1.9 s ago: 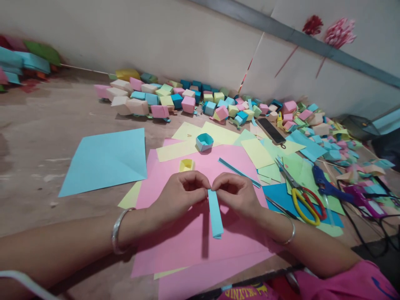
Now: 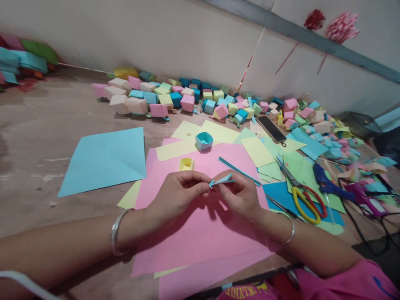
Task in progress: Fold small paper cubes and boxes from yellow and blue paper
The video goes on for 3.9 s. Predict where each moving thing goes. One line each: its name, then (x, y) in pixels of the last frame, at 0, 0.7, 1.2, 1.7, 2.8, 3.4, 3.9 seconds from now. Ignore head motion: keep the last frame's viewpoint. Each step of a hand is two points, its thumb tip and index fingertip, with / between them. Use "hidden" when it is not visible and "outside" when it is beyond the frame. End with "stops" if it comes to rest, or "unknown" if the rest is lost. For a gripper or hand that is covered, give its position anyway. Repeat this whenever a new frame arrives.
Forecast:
light blue paper strip: (221, 180) (218, 189) (208, 180) (217, 203) (212, 207) (215, 184) (213, 177)
left hand: (213, 187)/(214, 185) (211, 193)/(212, 192) (211, 190)/(207, 189) (211, 192)/(210, 194) (213, 192)/(199, 190) (213, 186)/(197, 185) (214, 188)/(207, 181)
right hand: (217, 186)/(214, 187) (213, 190)/(214, 192) (211, 192)/(214, 188) (214, 193)/(213, 191) (221, 197)/(211, 201) (219, 188)/(215, 190) (216, 187)/(214, 180)

